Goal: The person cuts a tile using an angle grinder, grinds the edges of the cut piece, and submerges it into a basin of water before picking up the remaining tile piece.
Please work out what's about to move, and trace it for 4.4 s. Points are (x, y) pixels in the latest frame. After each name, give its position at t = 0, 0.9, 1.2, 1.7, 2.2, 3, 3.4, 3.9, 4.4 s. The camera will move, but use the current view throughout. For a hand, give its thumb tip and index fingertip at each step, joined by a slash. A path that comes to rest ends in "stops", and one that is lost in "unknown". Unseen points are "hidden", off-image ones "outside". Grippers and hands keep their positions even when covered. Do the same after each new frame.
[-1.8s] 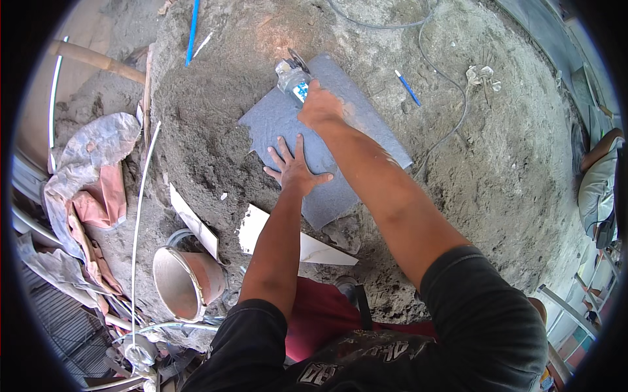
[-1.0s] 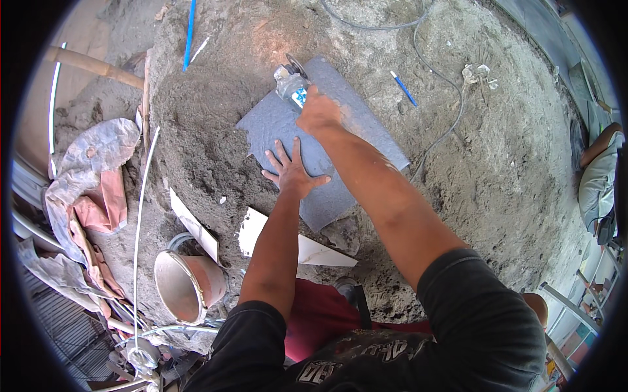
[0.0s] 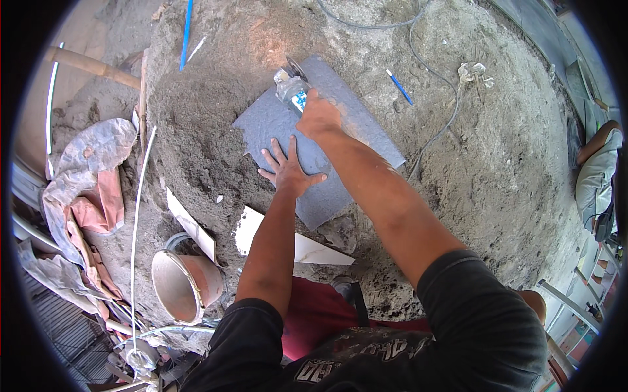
angle grinder: (292, 89) (299, 96) (300, 98) (302, 101) (304, 103) (307, 107) (307, 109) (309, 111) (313, 113)
right hand: (303, 123)/(315, 100) (311, 126)/(320, 106) (312, 128)/(321, 108) (314, 133)/(323, 111) (317, 137)/(327, 115) (320, 138)/(329, 117) (322, 140)/(330, 120) (322, 143)/(332, 123) (325, 146)/(336, 126)

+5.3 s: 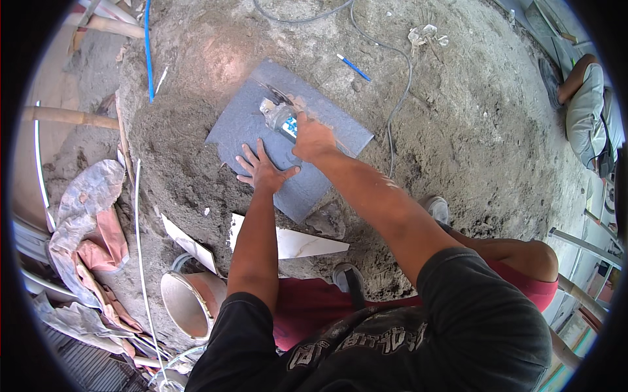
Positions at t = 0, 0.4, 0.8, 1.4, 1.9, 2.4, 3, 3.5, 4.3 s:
angle grinder: (281, 118) (282, 118) (284, 119) (287, 121) (290, 122) (293, 125) (299, 128) (301, 131) (305, 135)
right hand: (301, 146)/(305, 124) (304, 147)/(308, 126) (305, 148)/(309, 127) (306, 151)/(310, 128) (308, 152)/(314, 131) (310, 156)/(317, 133) (319, 159)/(322, 136) (321, 162)/(324, 140) (324, 164)/(327, 143)

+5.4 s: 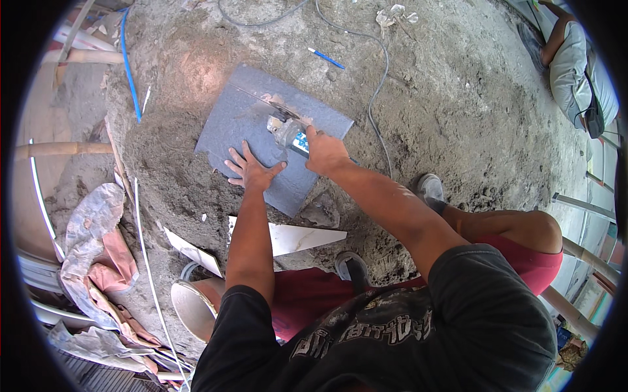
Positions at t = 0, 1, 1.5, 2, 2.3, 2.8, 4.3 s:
angle grinder: (291, 134) (295, 136) (297, 137) (299, 137) (301, 139) (303, 140) (311, 144)
right hand: (315, 159)/(314, 138) (319, 163)/(319, 140) (320, 165)/(320, 141) (318, 167)/(322, 141) (323, 168)/(324, 142) (324, 168)/(325, 143) (333, 172)/(334, 148)

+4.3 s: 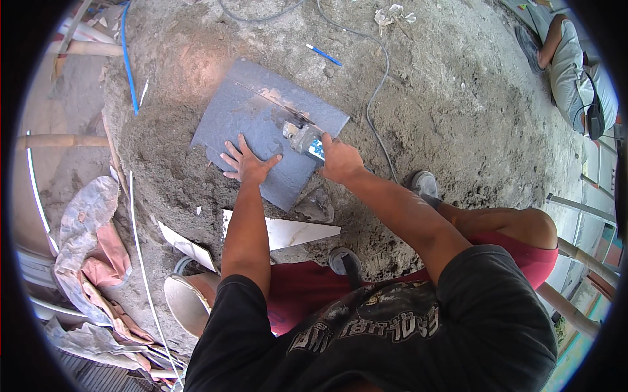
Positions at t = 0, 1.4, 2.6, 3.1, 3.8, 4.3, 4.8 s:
angle grinder: (306, 139) (311, 141) (315, 144) (319, 145) (323, 147) (326, 150) (328, 149)
right hand: (327, 167)/(329, 143) (332, 170)/(334, 145) (336, 175)/(339, 150) (339, 177)/(343, 153) (345, 178)/(348, 155) stops

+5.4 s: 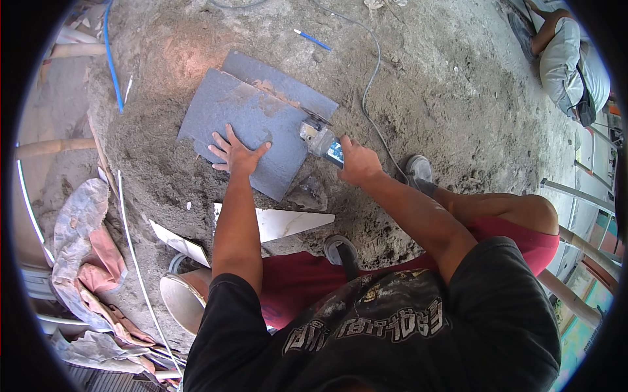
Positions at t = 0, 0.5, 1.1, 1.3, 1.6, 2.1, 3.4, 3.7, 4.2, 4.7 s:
angle grinder: (322, 141) (323, 142) (353, 49) (371, 46) (408, 72) (420, 76) (441, 69) (434, 72) (420, 77) (399, 98)
narrow gray tile strip: (281, 83) (281, 83) (281, 83) (281, 83) (281, 83) (278, 93) (346, 130) (351, 164) (361, 182) (348, 135)
right hand: (342, 172)/(347, 146) (344, 173)/(349, 148) (378, 84)/(380, 53) (396, 82)/(396, 51) (422, 105)/(421, 74) (429, 109)/(433, 79) (442, 110)/(438, 76) (438, 112)/(428, 80) (428, 112)/(412, 90) (412, 127)/(401, 100)

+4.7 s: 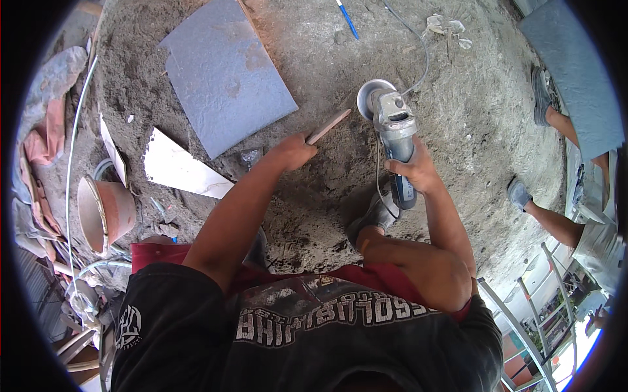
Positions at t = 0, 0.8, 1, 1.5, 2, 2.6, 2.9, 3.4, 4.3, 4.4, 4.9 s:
angle grinder: (394, 129) (385, 138) (385, 139) (385, 140) (388, 138) (385, 141) stops
right hand: (388, 165)/(396, 133) (380, 172)/(392, 145) (381, 175)/(394, 143) stops

